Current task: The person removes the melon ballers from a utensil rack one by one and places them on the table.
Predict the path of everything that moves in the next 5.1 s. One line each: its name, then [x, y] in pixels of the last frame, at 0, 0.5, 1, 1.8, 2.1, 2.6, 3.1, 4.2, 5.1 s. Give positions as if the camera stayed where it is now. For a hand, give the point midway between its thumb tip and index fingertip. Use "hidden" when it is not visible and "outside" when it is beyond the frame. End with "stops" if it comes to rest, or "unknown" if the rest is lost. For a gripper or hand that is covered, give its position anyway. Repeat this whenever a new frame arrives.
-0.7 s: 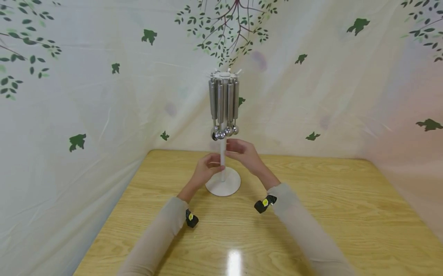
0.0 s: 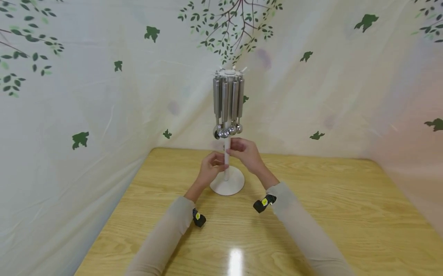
white utensil rack: [227, 139] [243, 140] [263, 140] [287, 141] [290, 140] stops
left hand: [227, 162] [243, 163] [260, 163] [281, 164] [284, 163] [285, 162] [286, 162] [285, 103] [295, 97]
right hand: [227, 146] [242, 147] [262, 148] [284, 150] [288, 149] stops

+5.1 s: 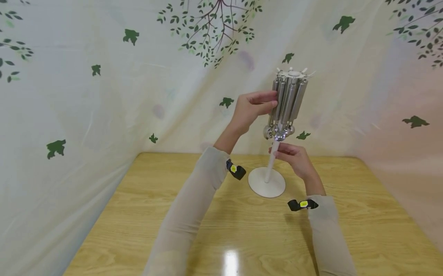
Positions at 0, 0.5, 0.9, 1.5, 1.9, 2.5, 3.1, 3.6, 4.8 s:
small steel melon baller: [276, 106] [278, 105] [277, 104] [269, 106] [250, 124] [234, 154] [226, 168] [226, 175] [225, 183]
left hand: [277, 98] [279, 98] [278, 98] [268, 96] [250, 116] [235, 147] [227, 159] [226, 166] [228, 174]

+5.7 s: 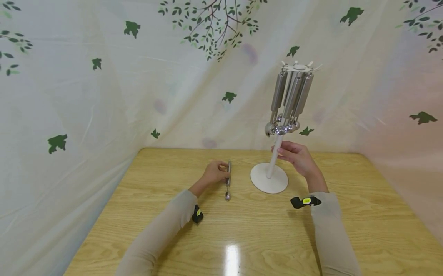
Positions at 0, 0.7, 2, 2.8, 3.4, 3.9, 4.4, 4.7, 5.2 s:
small steel melon baller: [228, 180] [232, 191] stops
left hand: [231, 171] [231, 157] [282, 100] [292, 101] stops

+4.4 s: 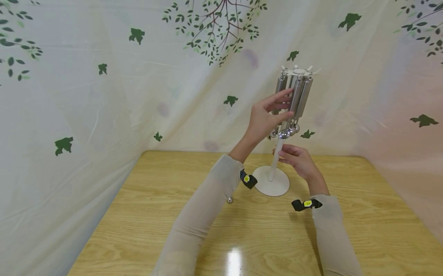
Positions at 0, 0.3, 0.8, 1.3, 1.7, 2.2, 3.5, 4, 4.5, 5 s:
medium steel melon baller: [293, 105] [295, 105] [292, 106] [279, 112] [266, 123] [249, 136] [223, 166] [223, 171] [221, 175] [221, 179]
left hand: [293, 102] [294, 101] [291, 103] [278, 109] [267, 117] [250, 131] [225, 159] [224, 164] [223, 168] [222, 171]

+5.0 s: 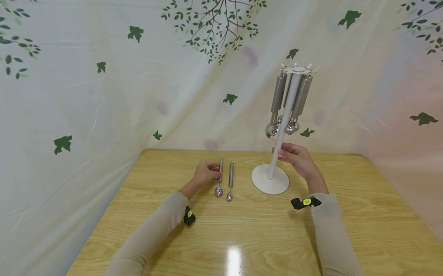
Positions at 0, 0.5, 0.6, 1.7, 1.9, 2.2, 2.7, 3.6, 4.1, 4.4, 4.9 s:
left hand: [222, 170] [222, 171] [222, 172] [223, 173] [222, 173] [221, 172] [225, 158] [261, 103] [272, 99] [274, 98] [277, 98]

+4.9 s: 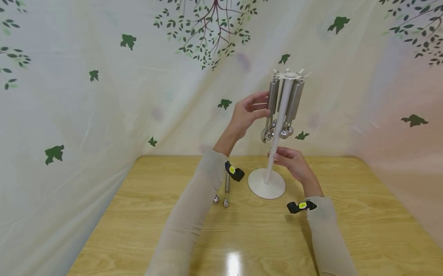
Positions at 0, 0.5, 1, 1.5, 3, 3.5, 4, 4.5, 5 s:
large steel melon baller scoop: [269, 110] [269, 110] [269, 109] [263, 106] [224, 141] [207, 155] [204, 168] [201, 177] [204, 181]
left hand: [270, 102] [270, 102] [269, 100] [264, 97] [223, 133] [206, 145] [204, 157] [202, 164] [205, 167]

